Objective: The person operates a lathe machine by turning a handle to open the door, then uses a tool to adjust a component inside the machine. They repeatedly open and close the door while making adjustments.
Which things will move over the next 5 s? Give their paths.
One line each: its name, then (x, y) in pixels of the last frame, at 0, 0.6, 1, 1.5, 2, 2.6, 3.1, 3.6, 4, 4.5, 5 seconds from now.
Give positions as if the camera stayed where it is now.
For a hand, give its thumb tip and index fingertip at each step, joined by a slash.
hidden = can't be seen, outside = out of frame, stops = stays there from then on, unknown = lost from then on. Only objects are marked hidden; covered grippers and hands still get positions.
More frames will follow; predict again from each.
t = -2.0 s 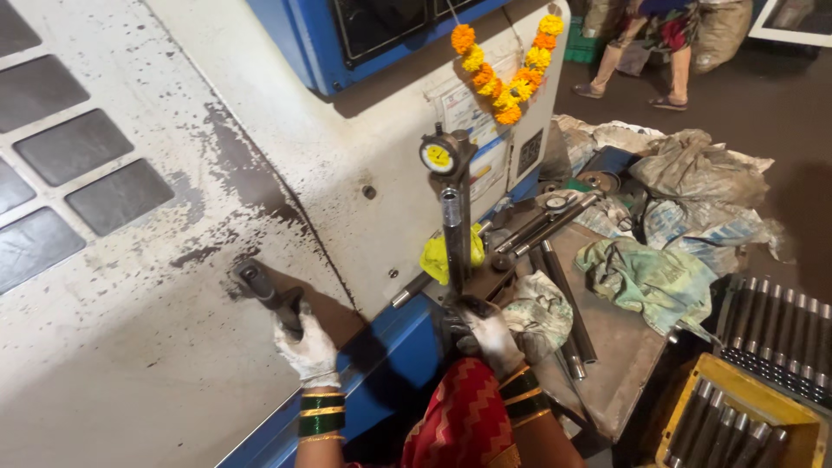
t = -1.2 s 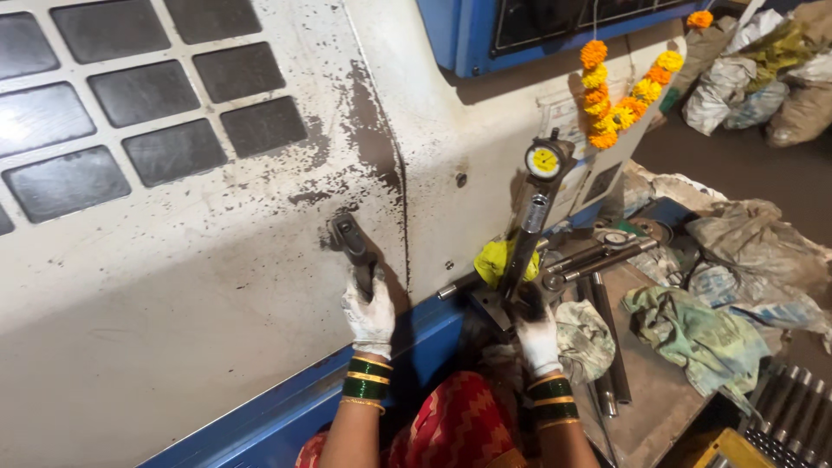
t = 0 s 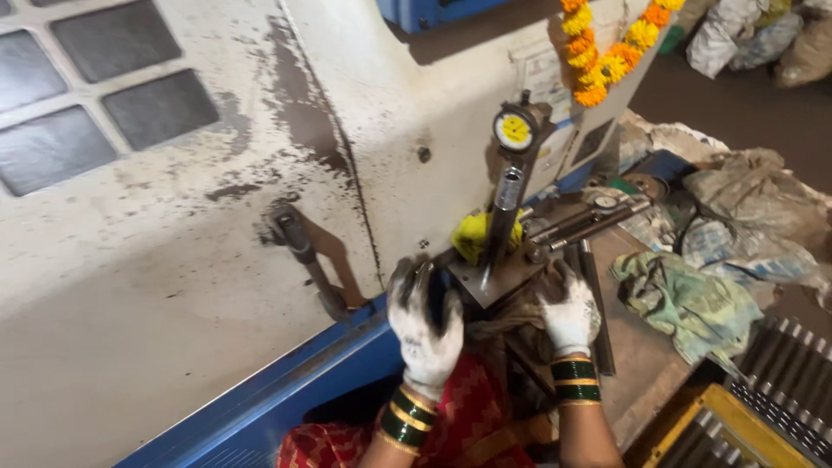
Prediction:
dark steel tube with polished ends: (499, 224) (502, 222) (522, 255) (527, 245) (522, 260) (503, 252) (469, 261) (447, 259) (479, 251) (511, 238) (516, 246)
dirty off-white rag: (523, 319) (555, 304) (634, 273) (541, 234) (570, 247) (553, 293) (506, 305) (513, 342) (521, 305) stops
left hand: (450, 294)/(422, 260) (520, 232)/(491, 208) (524, 258)/(516, 242) (534, 274)/(526, 250) (522, 270)/(511, 243) (509, 264)/(514, 253) (479, 273)/(481, 246) (459, 269)/(454, 249) (488, 269)/(475, 243) (528, 253)/(506, 230) (524, 269)/(504, 231)
right hand: (528, 289)/(556, 260) (582, 315)/(589, 309) (669, 283)/(669, 276) (535, 244)/(526, 223) (621, 219)/(625, 208) (580, 273)/(574, 264) (515, 256)/(526, 249) (533, 316)/(510, 289) (550, 305)/(564, 271) (492, 294)/(498, 267) (495, 293)/(503, 279)

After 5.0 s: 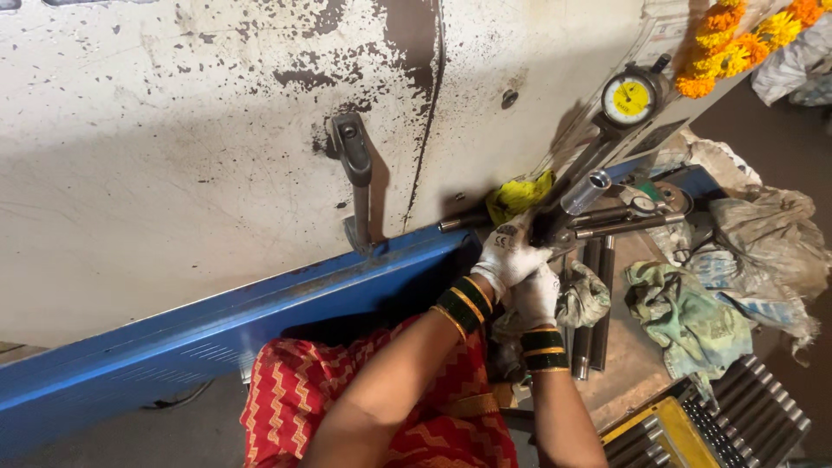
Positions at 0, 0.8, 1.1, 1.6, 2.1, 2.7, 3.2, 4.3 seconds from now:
dark steel tube with polished ends: (553, 224) (554, 213) (553, 210) (556, 203) stops
left hand: (551, 248)/(542, 204) (544, 240)/(534, 207) (546, 239)/(531, 203) stops
right hand: (508, 263)/(520, 251) (516, 254)/(527, 243) (516, 252)/(527, 243) (515, 250)/(522, 243) (521, 245)/(531, 230) (522, 246)/(533, 230) (515, 245)/(527, 231) (525, 253)/(536, 234)

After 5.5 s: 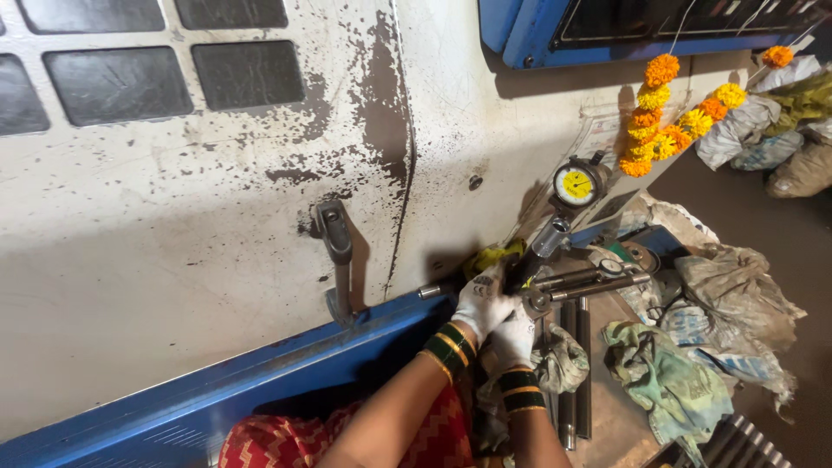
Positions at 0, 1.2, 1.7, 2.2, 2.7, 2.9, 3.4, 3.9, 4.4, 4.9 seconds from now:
left hand: (520, 296)/(505, 257) (417, 363)/(411, 326) (394, 375)/(400, 356) (380, 379)/(381, 363) (394, 387)/(389, 368) (400, 388)/(400, 371) (394, 394)/(393, 373) (396, 393)/(391, 373) (397, 393)/(396, 374) (388, 389)/(382, 368)
right hand: (490, 308)/(503, 298) (475, 327)/(480, 311) (442, 336)/(430, 324) (410, 347)/(397, 338) (411, 351)/(396, 339) (422, 353)/(406, 338) stops

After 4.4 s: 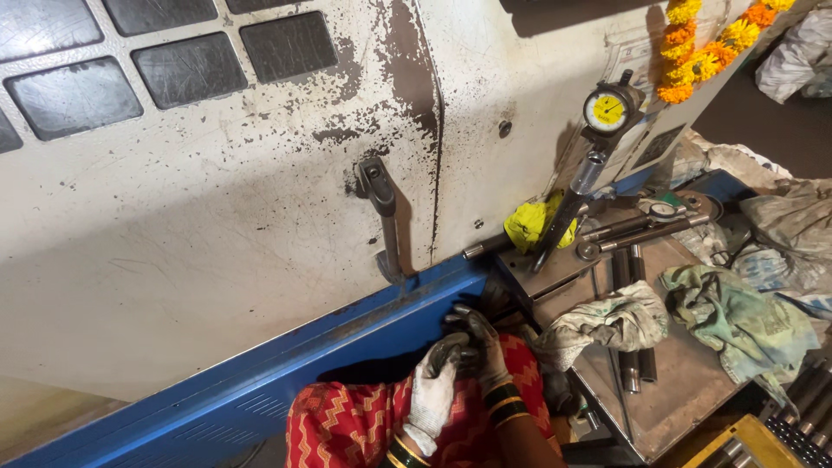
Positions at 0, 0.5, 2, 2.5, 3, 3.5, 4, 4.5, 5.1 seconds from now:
left hand: (453, 356)/(450, 339) (444, 354)/(436, 335) (405, 243)/(387, 221) (394, 257)/(383, 239) (402, 264)/(391, 244) (401, 258)/(394, 243) (402, 262)/(402, 258) (402, 258)/(398, 247) (405, 255)/(403, 243)
right hand: (474, 318)/(457, 304) (472, 315)/(455, 302) (408, 207)/(403, 173) (334, 200)/(330, 181) (336, 201)/(337, 185) (338, 202)/(335, 188) (328, 224)/(315, 198) (325, 216)/(314, 188) (327, 208)/(318, 186)

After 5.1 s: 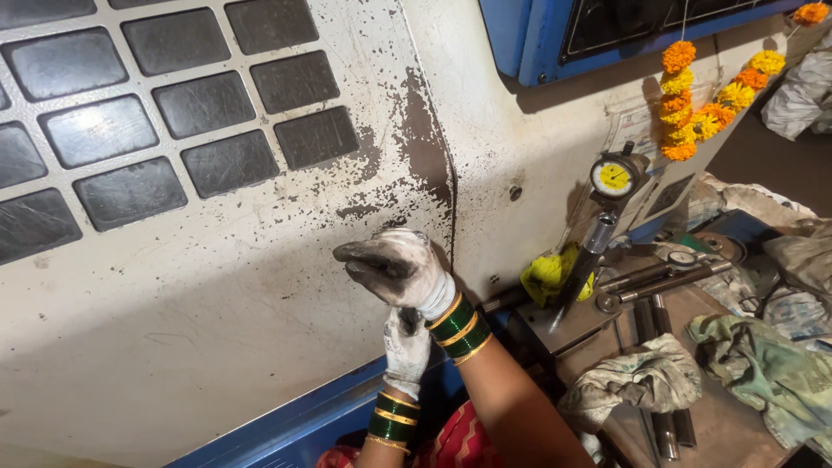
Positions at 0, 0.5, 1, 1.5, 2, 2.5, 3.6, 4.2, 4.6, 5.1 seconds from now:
dark steel tube with polished ends: (581, 270) (581, 270) (581, 270) (581, 270) (582, 268) (580, 270) (582, 271) (582, 269) (583, 272) (726, 331)
left hand: (423, 310)/(421, 298) (422, 308)/(420, 295) (424, 305)/(411, 285) (426, 300)/(421, 296) (427, 303)/(422, 296) (425, 305)/(421, 294) (425, 307)/(421, 299) (427, 311)/(419, 299) (419, 305)/(411, 297) (406, 310)/(403, 303)
right hand: (350, 274)/(341, 254) (350, 269)/(343, 251) (399, 270)/(391, 251) (572, 289)/(638, 273) (546, 299)/(581, 281) (548, 304)/(576, 281) (551, 310)/(574, 288) (550, 310)/(571, 287) (549, 308)/(564, 288) (660, 373)/(679, 364)

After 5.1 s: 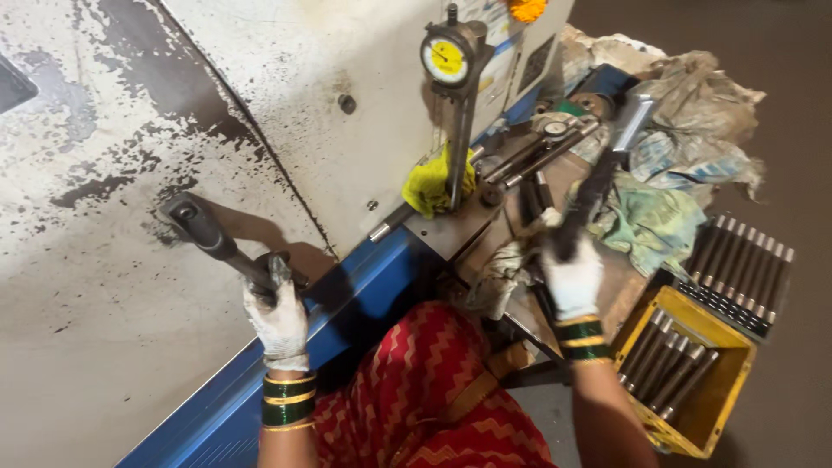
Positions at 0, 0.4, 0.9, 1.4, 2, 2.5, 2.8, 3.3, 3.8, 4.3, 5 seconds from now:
dark steel tube with polished ends: (593, 192) (607, 262) (598, 266) (593, 259) stops
dark steel tube with polished ends: (400, 216) (400, 216) (400, 216) (402, 211) (383, 249) (362, 270) (349, 271) (413, 227) (498, 188) (479, 179) (460, 182)
left hand: (282, 262)/(279, 255) (306, 302)/(257, 299) (378, 264)/(375, 253) (376, 228)/(387, 232) (353, 285)/(364, 283) (323, 309)/(324, 304) (332, 287)/(318, 285) (419, 232)/(419, 217) (440, 243)/(446, 233) (432, 220)/(439, 207) (422, 266)/(420, 237)
right hand: (546, 244)/(561, 231) (592, 288)/(615, 289) (583, 294)/(604, 300) (483, 265)/(482, 234) (406, 214)/(395, 197) (409, 197)/(423, 167) (388, 281)/(390, 241) (431, 231)/(415, 225) (472, 220)/(484, 195) (456, 221)/(461, 209) (444, 221)/(457, 199)

